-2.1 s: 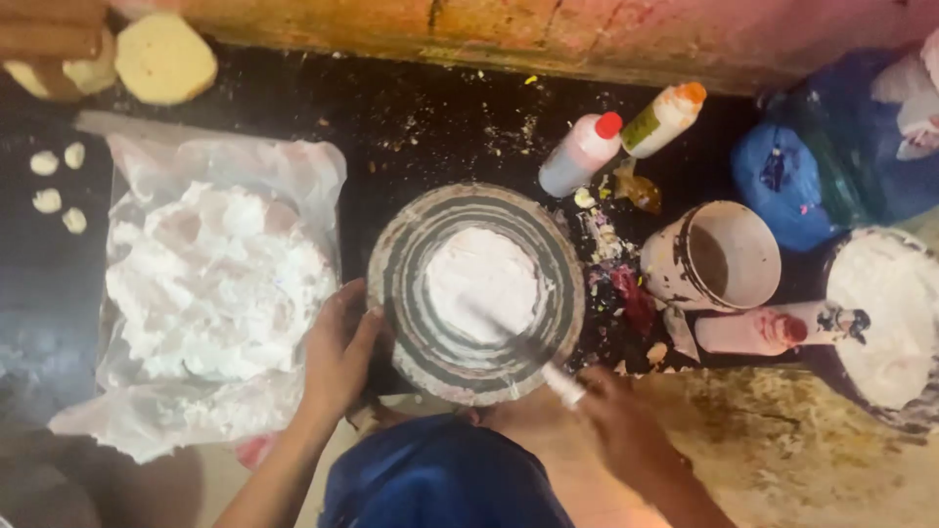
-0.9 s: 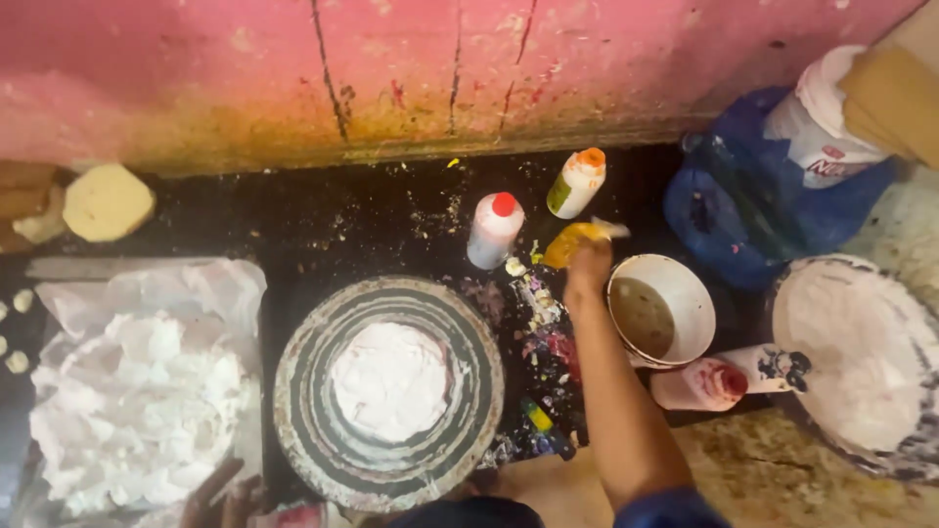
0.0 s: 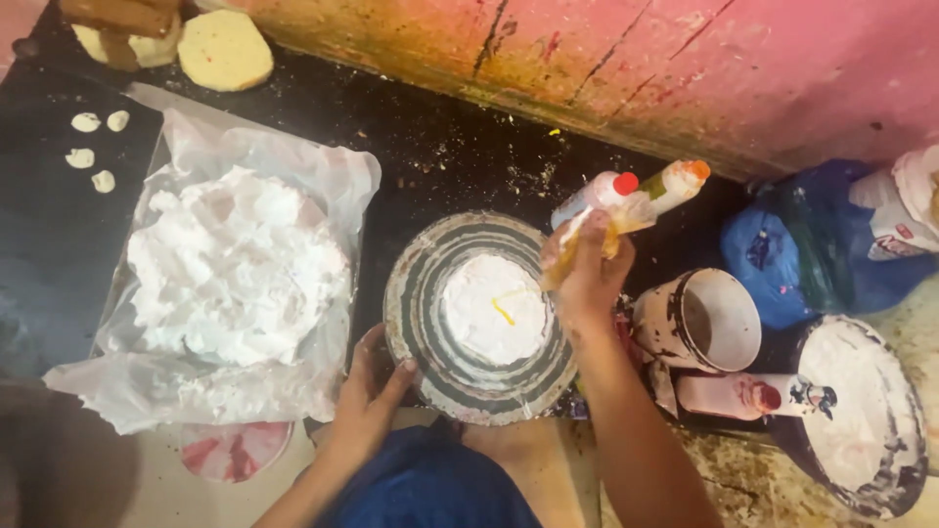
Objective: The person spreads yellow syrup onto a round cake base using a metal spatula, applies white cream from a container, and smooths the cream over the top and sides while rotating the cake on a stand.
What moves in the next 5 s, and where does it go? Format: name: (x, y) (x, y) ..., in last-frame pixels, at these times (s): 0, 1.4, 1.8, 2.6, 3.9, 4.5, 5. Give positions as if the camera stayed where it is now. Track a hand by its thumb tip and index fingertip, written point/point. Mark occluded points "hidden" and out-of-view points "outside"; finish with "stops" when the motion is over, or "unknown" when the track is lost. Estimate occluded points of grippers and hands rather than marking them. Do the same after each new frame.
metal spatula with black handle: hidden hidden (589, 334) (550, 392) (536, 414) (559, 407) (555, 388)
piping bag of yellow syrup: (590, 238) (571, 367) (564, 379) stops
round cake turntable: (481, 317) (463, 313) (447, 307) (481, 308) (482, 321) stops
cream-covered cake base: (496, 308) (496, 308) (464, 297) (488, 301) (490, 310) stops
left hand: (408, 365)/(392, 329) (370, 352)/(355, 329) (369, 373)/(353, 359) (406, 379)/(403, 363) (451, 433)/(458, 430) (428, 398)/(431, 407) (394, 383)/(407, 378)
right hand: (598, 218)/(581, 225) (578, 351)/(579, 342) (592, 382)/(593, 366) (574, 468)/(575, 451) (580, 482)/(565, 450) (603, 478)/(582, 438) (590, 452)/(580, 425)

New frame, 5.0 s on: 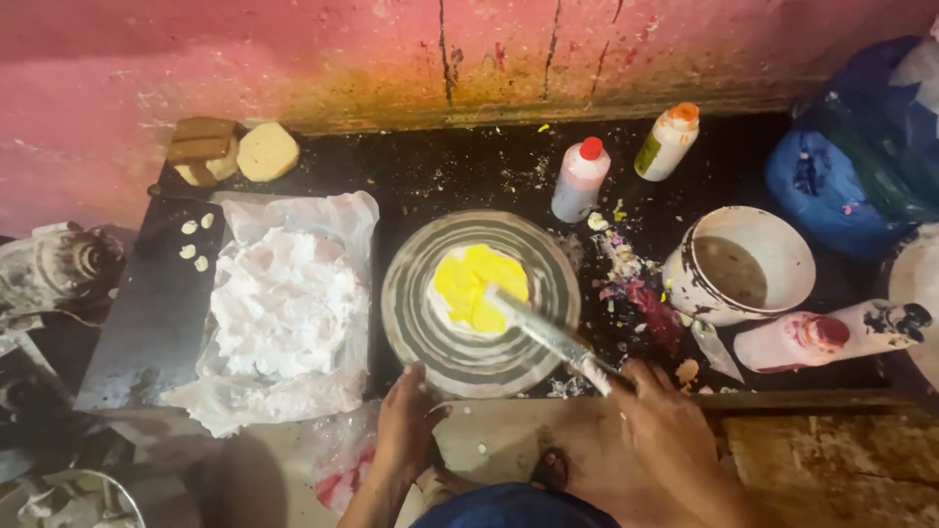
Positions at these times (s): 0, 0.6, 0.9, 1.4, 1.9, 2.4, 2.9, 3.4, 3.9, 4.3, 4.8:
metal spatula with black handle: (578, 356) (551, 345) (536, 340) (637, 331) (663, 427) (634, 353) stops
round cake turntable: (480, 304) (484, 299) (483, 292) (478, 274) stops
cream-covered cake base: (478, 290) (482, 286) (480, 279) (483, 270) stops
round sponge cake slice: (267, 153) (267, 153) (267, 153) (267, 153) (305, 156) (331, 110) (741, 230) (723, 261) (752, 240) (742, 254) (739, 221)
left hand: (410, 370)/(427, 367) (426, 372)/(436, 375) (425, 371)/(437, 373) (388, 358)/(389, 342) (342, 164)/(332, 156) (342, 126)/(327, 110) (597, 229)/(582, 181) (513, 263)/(516, 257) (738, 225)/(739, 216) (710, 193)/(695, 176) (713, 197)/(728, 225)
right hand: (621, 414)/(607, 388) (615, 392)/(600, 374) (594, 374)/(580, 362) (638, 361)/(643, 349) (630, 438)/(647, 417) (609, 394)/(625, 373) (741, 222)/(772, 203) (724, 243)/(745, 224) (770, 263)/(806, 223) (745, 242)/(754, 226) (749, 229)/(753, 209)

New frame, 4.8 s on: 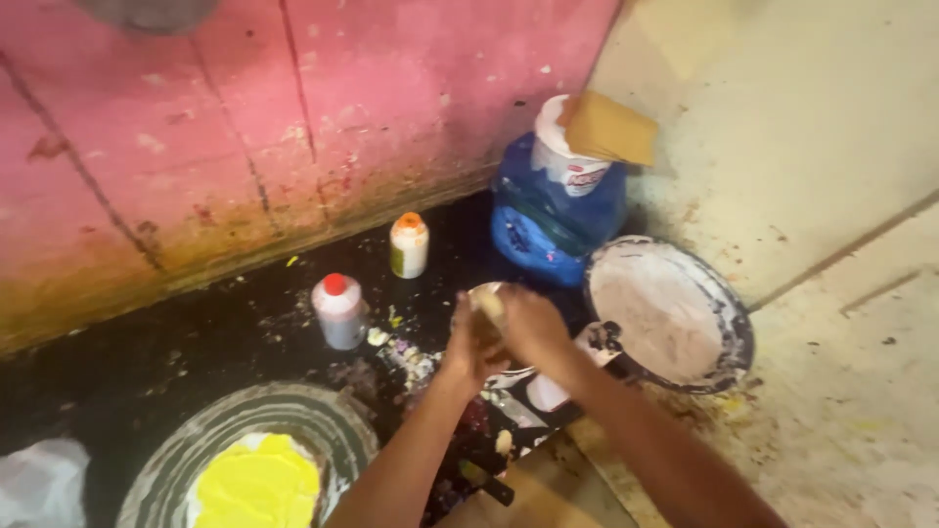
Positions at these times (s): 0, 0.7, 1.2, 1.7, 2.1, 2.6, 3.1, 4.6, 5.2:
metal spatula with black handle: (464, 466) (464, 466) (464, 466) (464, 466) (464, 466) (464, 466) hidden (444, 448) outside
round sponge cake slice: (489, 311) (528, 304) (524, 275) (528, 303) (532, 296) (505, 314) (251, 491) stops
left hand: (460, 299)/(486, 310) (529, 292)/(525, 264) (483, 271)/(503, 266) (524, 280)/(506, 265) (521, 272)/(508, 262) (490, 299)/(450, 283) (195, 504)/(208, 491) outside outside
right hand: (499, 314)/(494, 295) (543, 280)/(519, 269) (564, 252)/(526, 245) (546, 278)/(515, 274) (539, 279)/(508, 270) (512, 254)/(478, 242) (283, 455)/(273, 425) (470, 469)/(463, 439) outside

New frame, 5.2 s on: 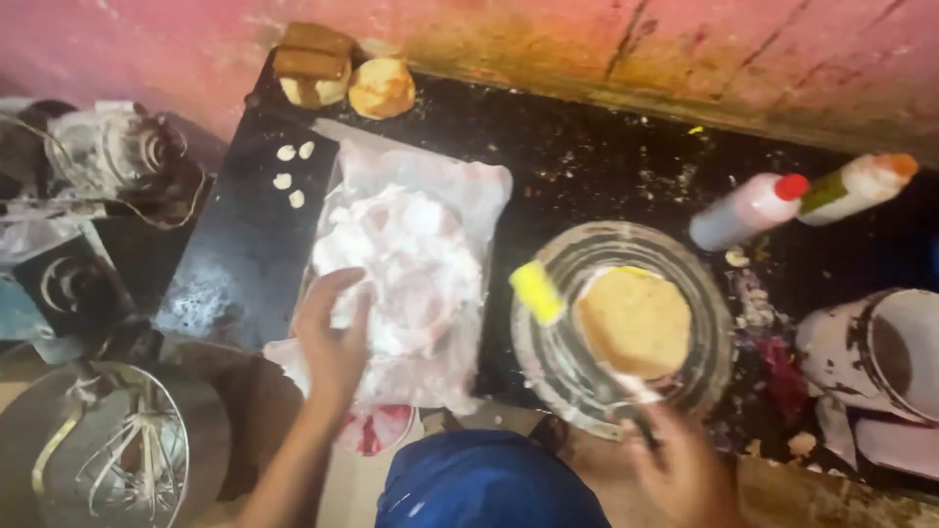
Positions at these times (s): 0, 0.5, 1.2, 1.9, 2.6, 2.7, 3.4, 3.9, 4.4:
metal spatula with black handle: (605, 378) (491, 357) (671, 387) (709, 442) (702, 431) (687, 433) (725, 433) (676, 458) (712, 445)
round cake turntable: (622, 330) (622, 330) (622, 330) (603, 339) (605, 337) (613, 340) (611, 344) (623, 344) (618, 337)
round sponge cake slice: (634, 321) (634, 321) (634, 321) (615, 333) (614, 328) (621, 332) (619, 336) (631, 338) (630, 332)
left hand: (367, 293)/(360, 276) (341, 332)/(345, 325) (465, 353)/(470, 323) (521, 382)/(520, 368) (512, 359)/(507, 368) (514, 343)/(518, 346) (531, 412)/(533, 423) (544, 416)/(546, 420) (540, 424)/(542, 425)
right hand: (628, 428)/(625, 376) (501, 375)/(500, 352) (669, 447)/(678, 410) (697, 499)/(697, 466) (703, 486)/(696, 451) (684, 484)/(688, 458) (723, 494)/(720, 471) (670, 506)/(669, 472) (709, 499)/(709, 483)

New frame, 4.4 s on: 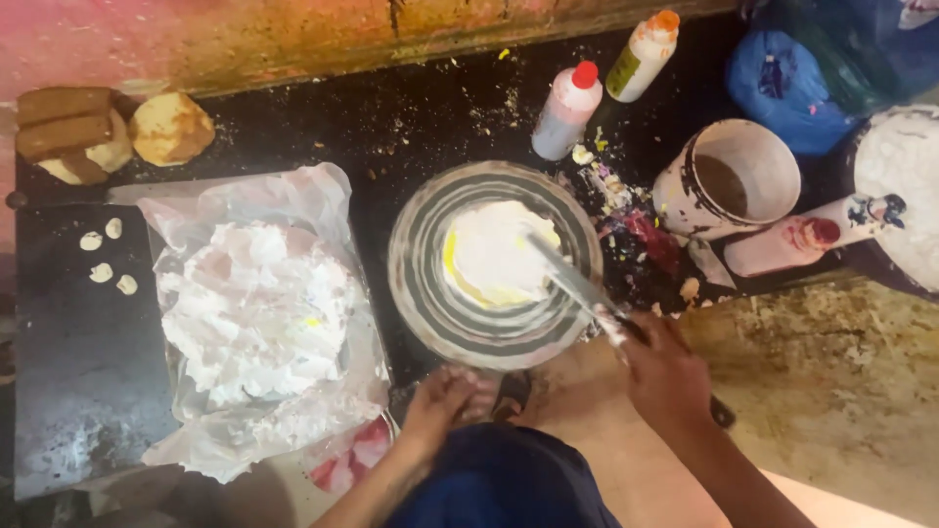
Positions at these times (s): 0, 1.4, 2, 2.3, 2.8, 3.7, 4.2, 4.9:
metal spatula with black handle: (605, 311) (363, 300) (598, 299) (599, 333) (645, 278) hidden hidden hidden
piping bag of yellow syrup: hidden hidden hidden hidden hidden (650, 211) (554, 234) (550, 188)
left hand: (470, 379)/(474, 378) (355, 426)/(370, 421) (418, 331)/(389, 299) (429, 336)/(399, 300) (396, 352)/(380, 325) (388, 348)/(378, 328) (542, 219)/(536, 214) (400, 300)/(405, 290)
right hand: (627, 354)/(621, 341) (531, 262)/(522, 250) (621, 354)/(623, 333) (637, 379)/(633, 359) (651, 311)/(652, 304) (688, 163)/(663, 178) (556, 261)/(542, 217) (563, 131)/(548, 159)

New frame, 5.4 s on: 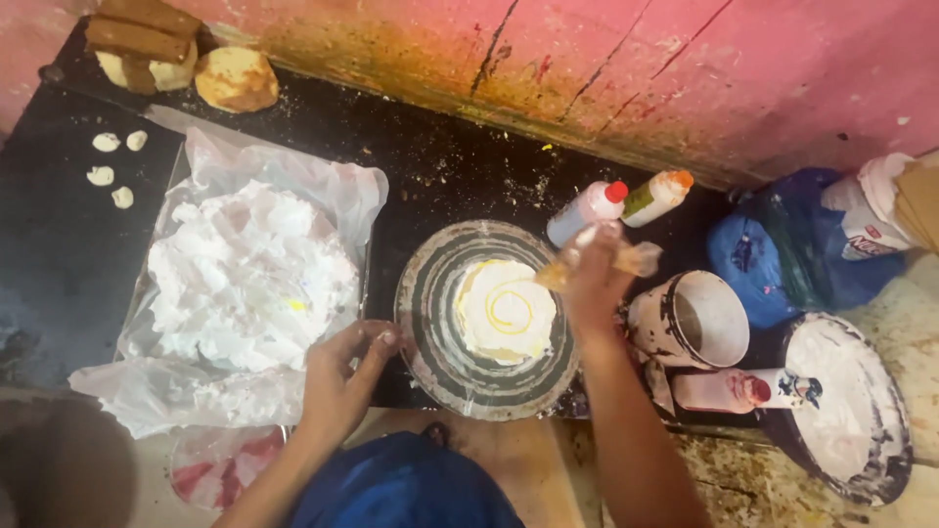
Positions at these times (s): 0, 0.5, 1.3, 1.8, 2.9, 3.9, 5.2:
metal spatula with black handle: hidden hidden hidden hidden (577, 384) (543, 409) (555, 392)
piping bag of yellow syrup: (587, 264) (611, 276) (581, 281) (578, 284) (529, 381) hidden hidden
round cake turntable: (489, 318) (494, 320) (494, 320) (494, 320) (466, 324) (488, 310) (499, 315)
round sponge cake slice: (505, 311) (505, 311) (505, 311) (505, 311) (475, 317) (495, 303) (506, 305)
left hand: (385, 337)/(393, 334) (376, 340)/(384, 339) (380, 351)/(389, 350) (389, 360)/(399, 363) (364, 351)/(361, 358) (401, 357)/(402, 346) (378, 328)/(377, 312)
right hand: (609, 234)/(585, 248) (638, 241)/(605, 251) (600, 237)/(573, 244) (572, 245)/(574, 253) (580, 425)/(573, 400) (550, 464)/(549, 429) (584, 430)/(576, 412)

